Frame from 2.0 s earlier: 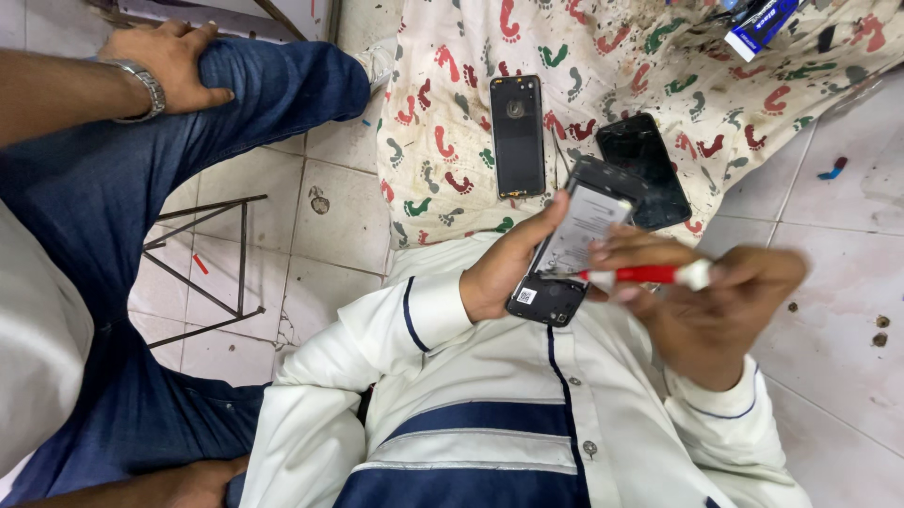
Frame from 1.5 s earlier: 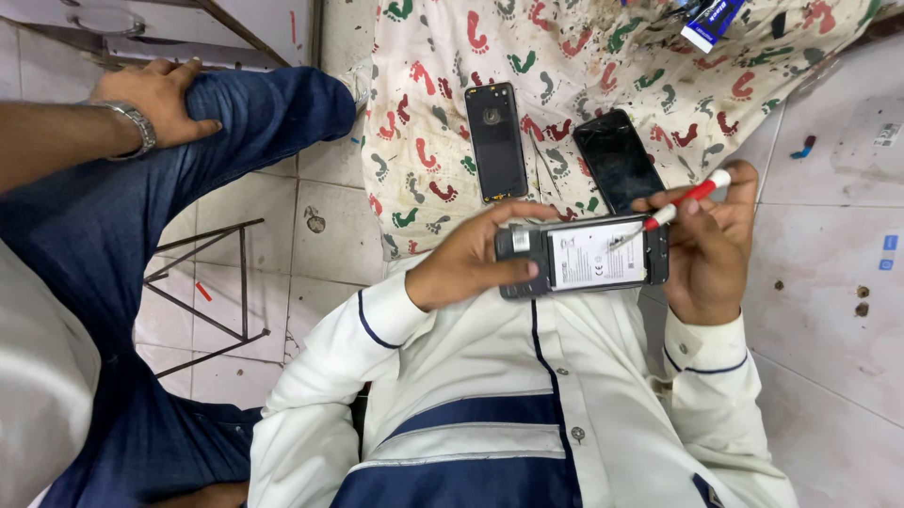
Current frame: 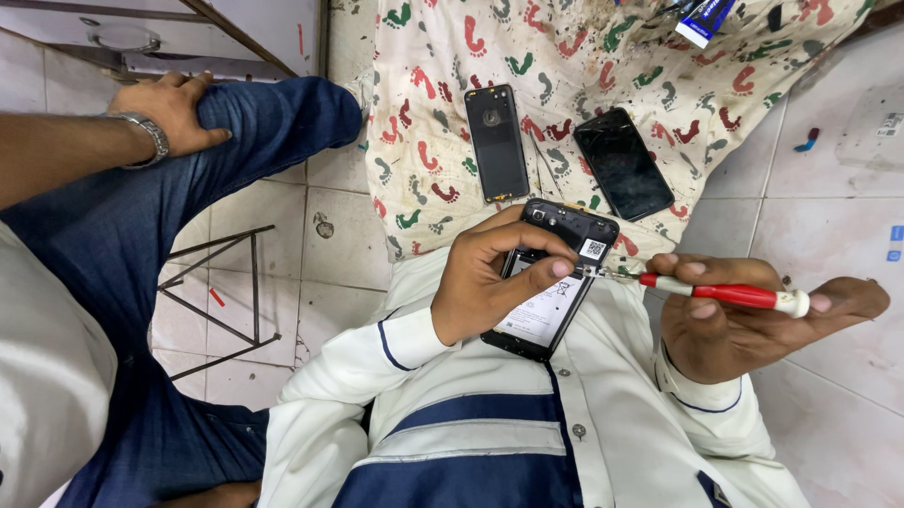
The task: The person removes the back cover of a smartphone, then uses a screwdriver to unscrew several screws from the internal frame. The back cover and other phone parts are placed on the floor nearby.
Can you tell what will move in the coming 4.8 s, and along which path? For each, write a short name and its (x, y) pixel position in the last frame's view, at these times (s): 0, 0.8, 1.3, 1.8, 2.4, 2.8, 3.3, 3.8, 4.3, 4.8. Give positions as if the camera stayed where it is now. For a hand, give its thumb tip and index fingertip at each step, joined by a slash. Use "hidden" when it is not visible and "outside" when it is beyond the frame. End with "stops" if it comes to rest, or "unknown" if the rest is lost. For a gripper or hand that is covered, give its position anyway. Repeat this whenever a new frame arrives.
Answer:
red and white screwdriver: (702, 291) (694, 279) (690, 266) (707, 253) (678, 242) (658, 245) (659, 244) (665, 249) (657, 248) (636, 243)
left hand: (567, 269)/(570, 258) (577, 284)/(572, 261) (573, 274)/(566, 258) (567, 253)/(551, 171) (558, 234)/(574, 180) (554, 233)/(573, 190) (557, 234)/(576, 195) (559, 232)/(578, 196) (556, 230)/(575, 196) (539, 232)/(557, 202)
right hand: (701, 283)/(785, 294) (690, 276)/(788, 285) (689, 266)/(777, 273) (685, 247)/(801, 265) (651, 233)/(776, 258) (634, 241)/(747, 255) (621, 247)/(740, 262) (623, 244)/(707, 243) (612, 258)/(696, 240) (588, 248)/(717, 254)

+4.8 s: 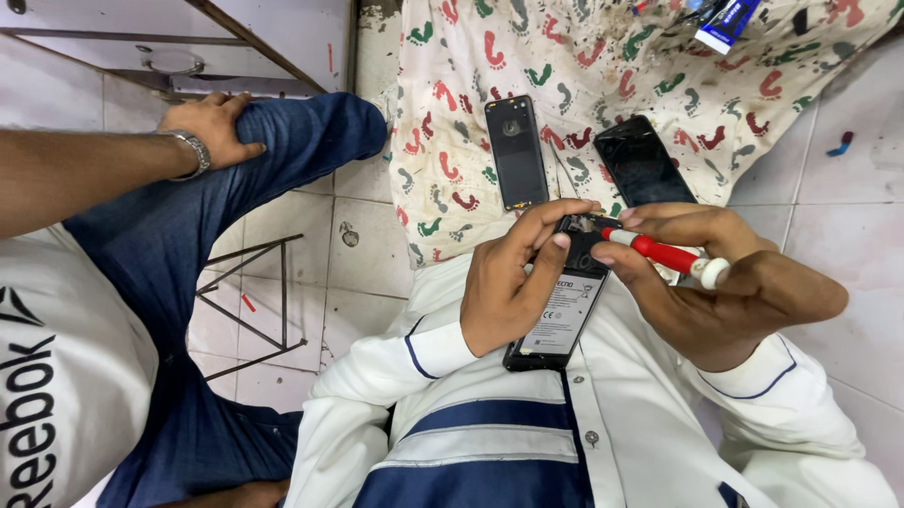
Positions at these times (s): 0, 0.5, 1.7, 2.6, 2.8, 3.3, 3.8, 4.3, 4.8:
red and white screwdriver: (653, 250) (697, 248) (719, 277) (672, 273) (657, 281) (634, 288) (629, 281) (613, 284) (706, 261)
left hand: (557, 239)/(575, 209) (587, 273)/(580, 247) (587, 280)/(576, 268) (561, 262)/(567, 177) (562, 261)/(568, 172) (557, 268)/(574, 181) (551, 267)/(571, 182) (547, 266)/(575, 186) (598, 287)/(589, 256)
right hand: (604, 254)/(735, 260) (686, 250)/(781, 251) (718, 283)/(827, 273) (639, 266)/(721, 253) (635, 274)/(729, 286) (601, 295)/(711, 311) (605, 284)/(703, 290) (582, 286)/(624, 264) (706, 266)/(796, 265)

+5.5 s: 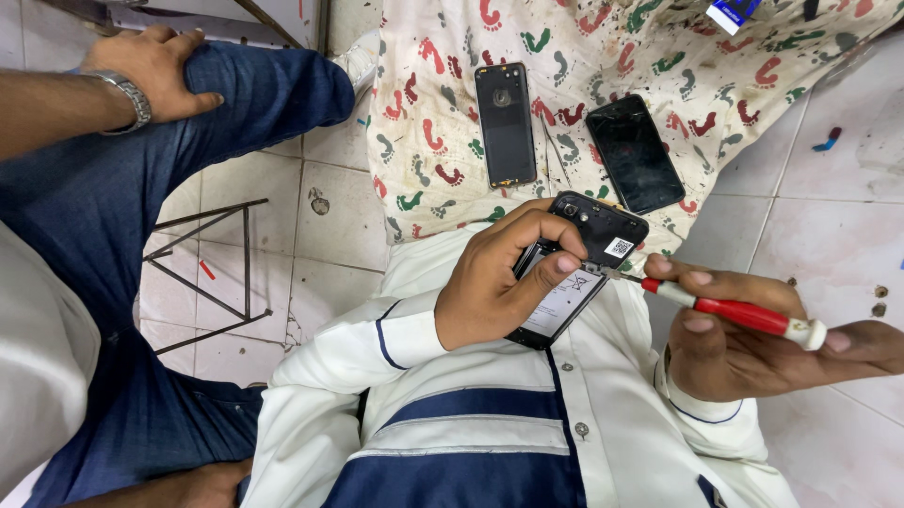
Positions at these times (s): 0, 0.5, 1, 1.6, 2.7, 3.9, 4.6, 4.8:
red and white screwdriver: (706, 305) (711, 313) (707, 303) (706, 303) (679, 246) (657, 259) (701, 250) (698, 260)
left hand: (578, 262)/(575, 250) (578, 260)/(576, 254) (577, 258)/(571, 254) (581, 254)/(573, 247) (566, 246)/(568, 162) (558, 250)/(570, 182) (590, 266)/(586, 229) (581, 261)/(580, 240)
right hand: (674, 284)/(743, 254) (750, 310)/(689, 286) (703, 305)/(714, 296) (699, 296)/(714, 284) (641, 249)/(699, 237) (616, 245)/(701, 260) (667, 250)/(711, 236) (674, 258)/(684, 238)

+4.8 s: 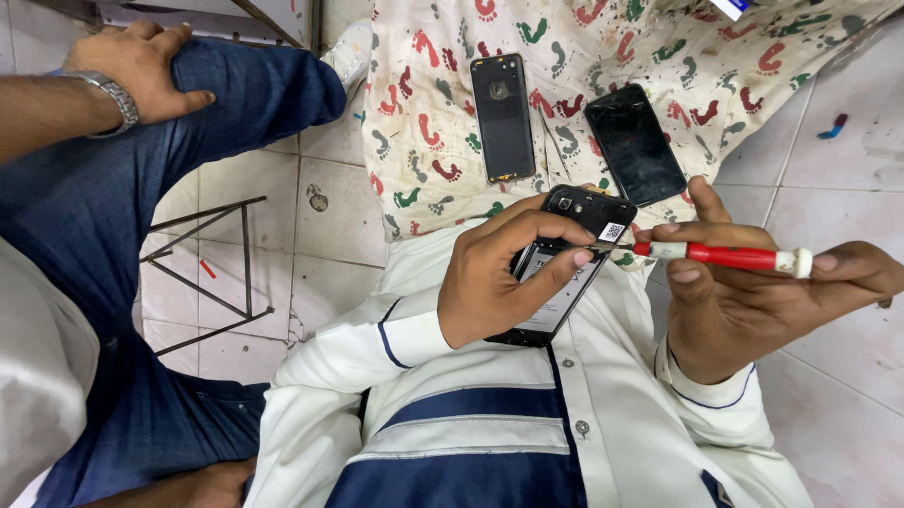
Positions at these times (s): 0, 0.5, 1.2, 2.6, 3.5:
red and white screwdriver: (701, 254) (708, 268) (717, 278) (733, 267) (699, 253)
left hand: (581, 257)/(580, 236) (568, 247)/(569, 237) (576, 264)/(568, 253) (592, 276)/(572, 177) (569, 254)/(572, 181)
right hand: (677, 253)/(686, 231) (686, 264)/(715, 235) (713, 277)/(790, 259) (727, 262)/(840, 269) (650, 239)/(722, 217)

